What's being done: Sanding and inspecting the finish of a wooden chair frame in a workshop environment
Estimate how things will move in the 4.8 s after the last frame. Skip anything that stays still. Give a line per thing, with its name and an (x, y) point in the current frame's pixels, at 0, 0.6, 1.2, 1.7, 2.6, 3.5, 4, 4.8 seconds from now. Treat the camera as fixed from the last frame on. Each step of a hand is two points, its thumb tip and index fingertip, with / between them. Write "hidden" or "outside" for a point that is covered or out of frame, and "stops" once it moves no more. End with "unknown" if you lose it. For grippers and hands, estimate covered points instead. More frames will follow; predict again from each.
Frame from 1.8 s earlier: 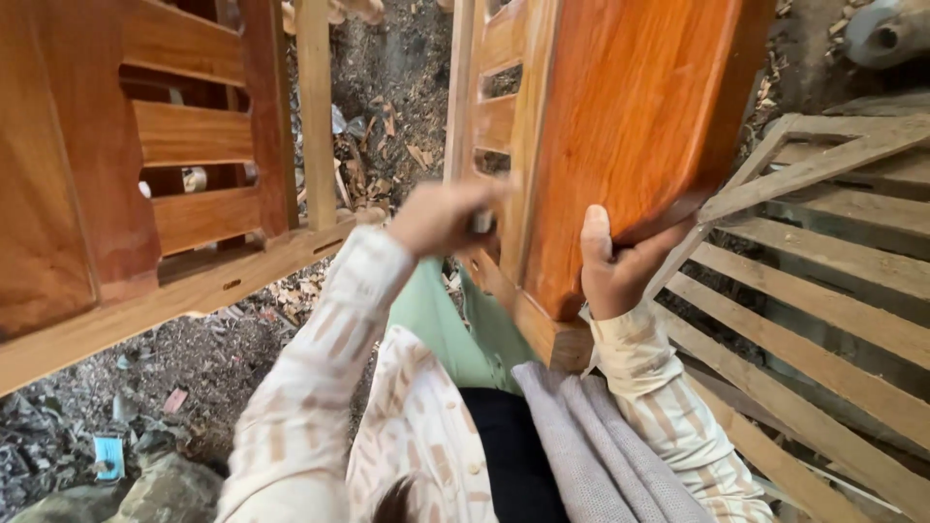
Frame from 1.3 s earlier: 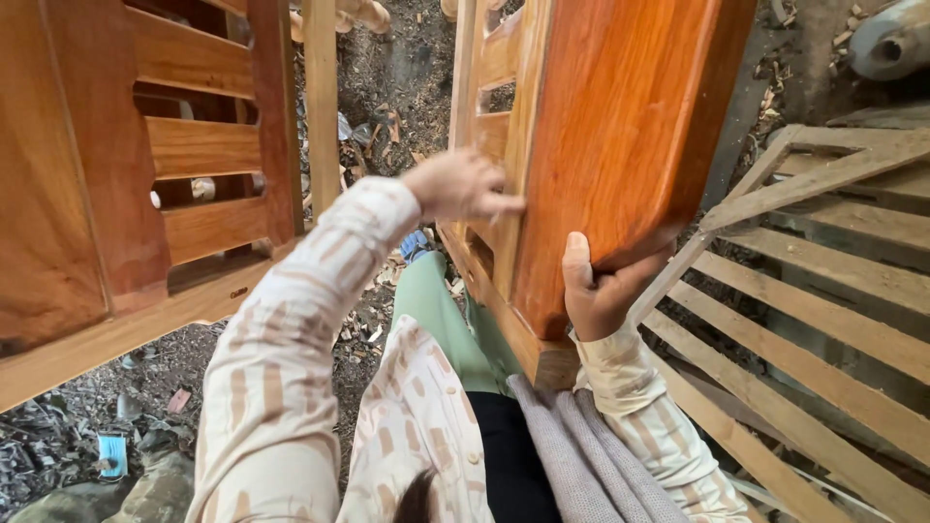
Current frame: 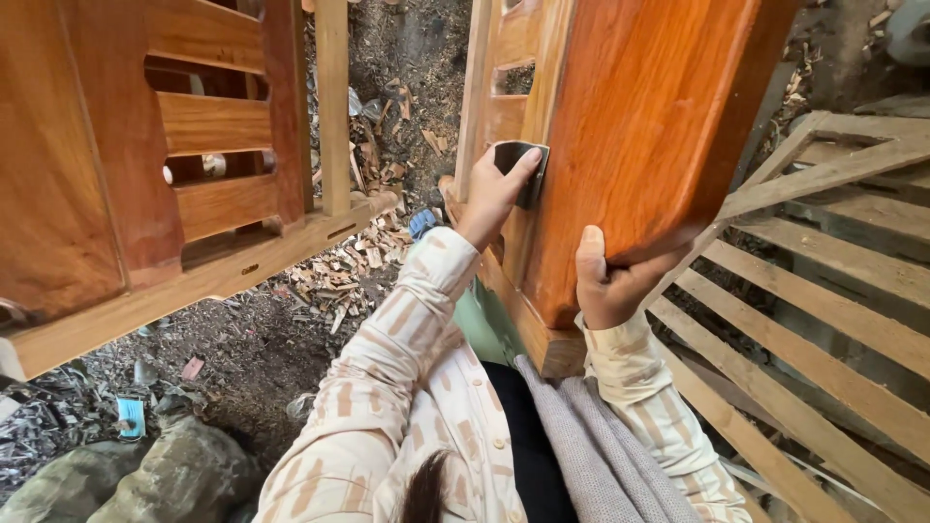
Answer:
folded dark sandpaper: (522, 164) (514, 155) (525, 165) (520, 144) (511, 166) (533, 112) (520, 170) (534, 94)
varnished wooden chair frame panel: (596, 131) (596, 126) (600, 133) (591, 134) (574, 142) (588, 139) (585, 133) (592, 139)
left hand: (539, 152)/(526, 146) (537, 141)/(532, 141) (550, 148)/(534, 159) (549, 127)/(536, 130) (529, 153)/(513, 148) (555, 106)/(545, 103) (543, 150)/(531, 143) (558, 94)/(544, 87)
right hand: (596, 230)/(697, 219) (598, 232)/(700, 214) (604, 232)/(704, 221) (597, 229)/(700, 218) (584, 223)/(675, 211) (606, 228)/(691, 213) (599, 224)/(699, 213) (603, 225)/(710, 219)

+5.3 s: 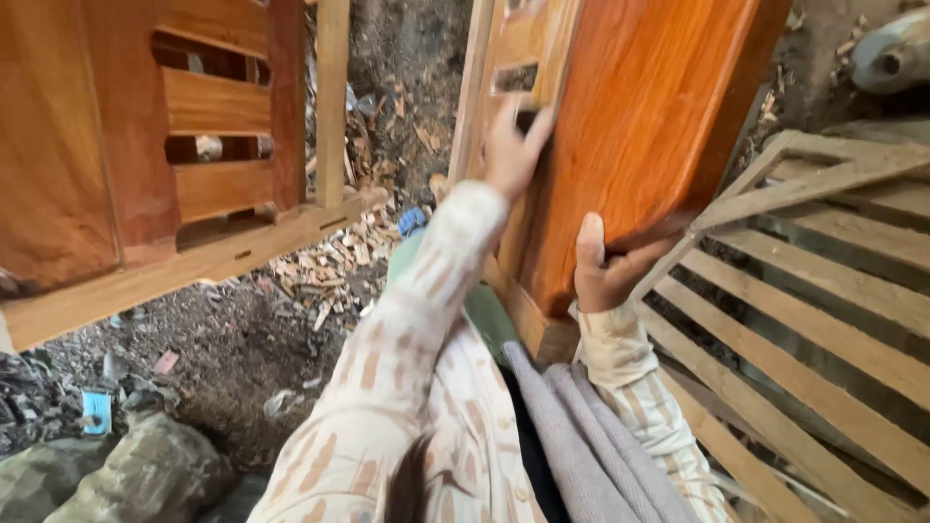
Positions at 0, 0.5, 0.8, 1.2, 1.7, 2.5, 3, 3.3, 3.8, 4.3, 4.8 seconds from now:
folded dark sandpaper: (529, 119) (539, 81) (546, 49) (526, 156) (504, 245) hidden hidden hidden hidden hidden (502, 293)
varnished wooden chair frame panel: (593, 123) (603, 104) (605, 108) (595, 123) (581, 149) (598, 141) (612, 110) (615, 104) (604, 139) (585, 191) (584, 199)
left hand: (552, 112)/(541, 110) (562, 67)/(550, 48) (569, 49)/(560, 52) (551, 145)/(539, 137) (525, 253)/(518, 234) (512, 107)/(574, 57) unknown
right hand: (595, 224)/(687, 214) (595, 233)/(685, 221) (599, 232)/(686, 218) (602, 221)/(693, 209) (604, 214)/(700, 212) (610, 219)/(696, 210) (589, 217)/(683, 218) (592, 218)/(687, 217) (635, 208)/(719, 199) (669, 173)/(761, 175) (656, 163)/(747, 159)

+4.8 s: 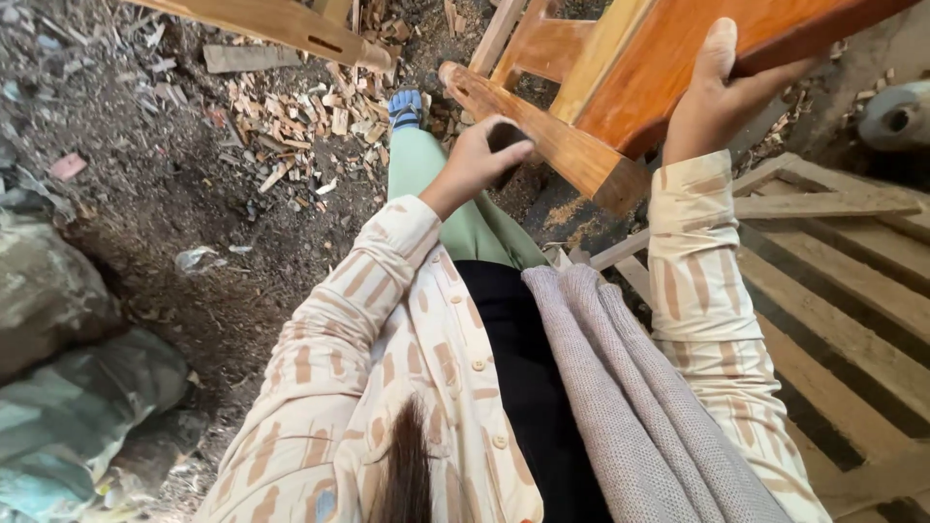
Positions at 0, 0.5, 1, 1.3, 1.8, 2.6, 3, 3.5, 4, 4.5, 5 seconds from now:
folded dark sandpaper: (504, 138) (550, 101) (557, 102) (554, 102) (572, 81) (579, 73) (572, 76) (542, 175) (556, 164) (516, 135) hidden
varnished wooden chair frame panel: (632, 58) (628, 66) (625, 64) (618, 75) (619, 78) (624, 72) (625, 72) (620, 66) (635, 57) (612, 54) (556, 86)
left hand: (532, 151)/(518, 142) (574, 116)/(562, 112) (576, 108)/(559, 115) (583, 107)/(568, 112) (591, 90)/(576, 97) (595, 83)/(579, 84) (591, 91)/(578, 94) (550, 169)/(558, 131) (560, 162)/(567, 134) (527, 140)/(530, 110) (558, 161)/(551, 93)
right hand: (733, 27)/(834, 45) (733, 25)/(835, 40) (717, 36)/(809, 55) (724, 37)/(816, 54) (721, 36)/(814, 50) (728, 30)/(827, 49) (731, 30)/(829, 48) (744, 15)/(851, 30) (770, 23)/(873, 37) (706, 104)/(758, 68) (601, 184)/(640, 118)

